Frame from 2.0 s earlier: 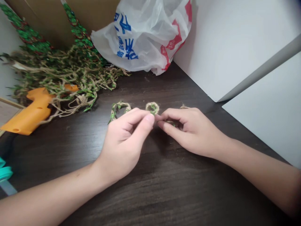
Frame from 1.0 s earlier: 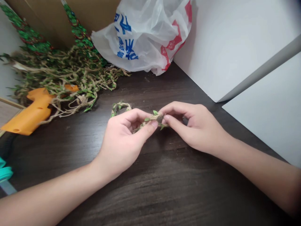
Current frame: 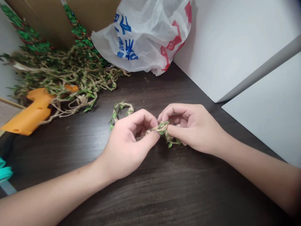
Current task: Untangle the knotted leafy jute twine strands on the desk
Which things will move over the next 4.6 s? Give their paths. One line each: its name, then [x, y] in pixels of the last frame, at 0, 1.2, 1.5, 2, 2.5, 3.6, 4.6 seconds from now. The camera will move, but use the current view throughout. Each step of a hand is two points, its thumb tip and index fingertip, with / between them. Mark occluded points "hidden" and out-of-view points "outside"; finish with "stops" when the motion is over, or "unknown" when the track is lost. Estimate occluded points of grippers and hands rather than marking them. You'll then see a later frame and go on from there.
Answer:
knotted leafy jute twine strand: [155, 129] [149, 117] [154, 120] [157, 123] [150, 118] [157, 117] [160, 119]
left hand: [162, 133]/[158, 133] [150, 120]/[147, 125] [148, 126]/[156, 131] [155, 132]/[156, 139] [153, 127]/[154, 117] [157, 122]/[157, 113] [159, 127]/[162, 119]
right hand: [162, 130]/[163, 127] [166, 139]/[143, 116] [179, 122]/[162, 113] [167, 109]/[169, 112] [184, 109]/[174, 80] [165, 111]/[167, 116] [174, 100]/[178, 104]

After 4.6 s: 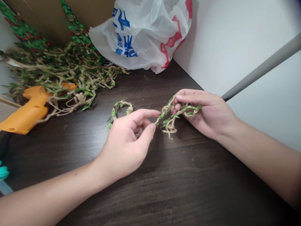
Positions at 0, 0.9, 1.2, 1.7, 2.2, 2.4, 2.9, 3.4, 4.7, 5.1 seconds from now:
knotted leafy jute twine strand: [159, 117] [155, 116] [151, 118] [150, 108] [156, 116] [155, 121] [158, 120] [157, 119] [141, 121] [148, 123]
left hand: [159, 126]/[162, 117] [155, 127]/[164, 114] [150, 123]/[153, 133] [149, 112]/[154, 118] [156, 126]/[166, 122] [154, 130]/[159, 130] [161, 124]/[165, 133] [160, 120]/[155, 140] [157, 117]/[155, 125] [160, 125]/[162, 129]
right hand: [174, 98]/[178, 102] [158, 118]/[159, 121] [165, 106]/[165, 106] [159, 127]/[158, 131] [161, 129]/[162, 134] [162, 133]/[158, 139] [161, 120]/[159, 122] [156, 131]/[163, 126] [159, 125]/[157, 127] [161, 125]/[164, 128]

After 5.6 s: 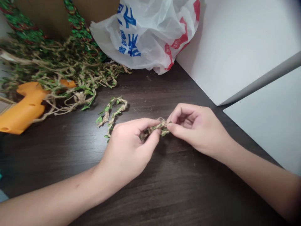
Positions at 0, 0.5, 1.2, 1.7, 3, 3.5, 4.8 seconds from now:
knotted leafy jute twine strand: [150, 130] [154, 133] [152, 128] [155, 127] [161, 122] [150, 121] [107, 133]
left hand: [159, 131]/[165, 128] [161, 134]/[172, 132] [161, 130]/[168, 127] [161, 130]/[167, 130] [158, 129]/[164, 133] [153, 130]/[157, 103] [160, 128]/[164, 134]
right hand: [166, 130]/[173, 130] [164, 132]/[160, 120] [166, 120]/[171, 125] [172, 111]/[175, 116] [175, 101]/[183, 108] [165, 115]/[170, 122] [163, 130]/[166, 140]

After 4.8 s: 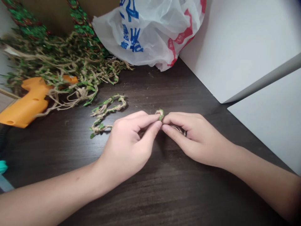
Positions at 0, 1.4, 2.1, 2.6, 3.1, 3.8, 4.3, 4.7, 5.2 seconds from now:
right hand: [163, 127]/[167, 137] [190, 101]/[191, 102] [166, 128]/[168, 127] [166, 125]/[152, 113] [166, 125]/[161, 130] [163, 127]/[164, 133] [165, 125]/[166, 126] [163, 128]/[169, 127] [167, 125]/[163, 126]

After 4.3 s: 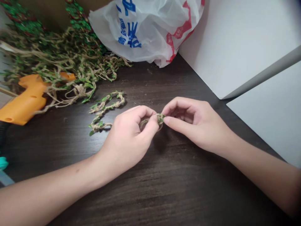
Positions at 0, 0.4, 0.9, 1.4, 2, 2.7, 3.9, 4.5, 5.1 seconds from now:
left hand: [157, 118]/[158, 126] [160, 119]/[160, 129] [158, 116]/[160, 126] [160, 123]/[162, 128] [161, 130]/[165, 129] [165, 136]/[161, 138] [157, 126]/[157, 131] [158, 122]/[158, 128] [152, 118]/[157, 121]
right hand: [163, 121]/[164, 121] [161, 124]/[167, 123] [165, 120]/[161, 121] [164, 123]/[165, 125] [166, 130]/[178, 135] [171, 135]/[159, 123] [167, 122]/[160, 114] [160, 121]/[159, 115] [162, 115]/[169, 114]

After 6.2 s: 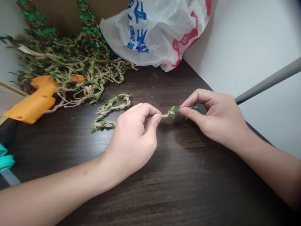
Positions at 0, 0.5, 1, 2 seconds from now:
knotted leafy jute twine strand: [107, 124] [108, 125] [108, 128] [84, 64]
left hand: [156, 116]/[162, 122] [157, 120]/[161, 127] [165, 126]/[169, 127] [64, 16]/[58, 13]
right hand: [180, 109]/[183, 111] [183, 107]/[185, 110] [188, 99]/[180, 97] [186, 99]/[181, 99]

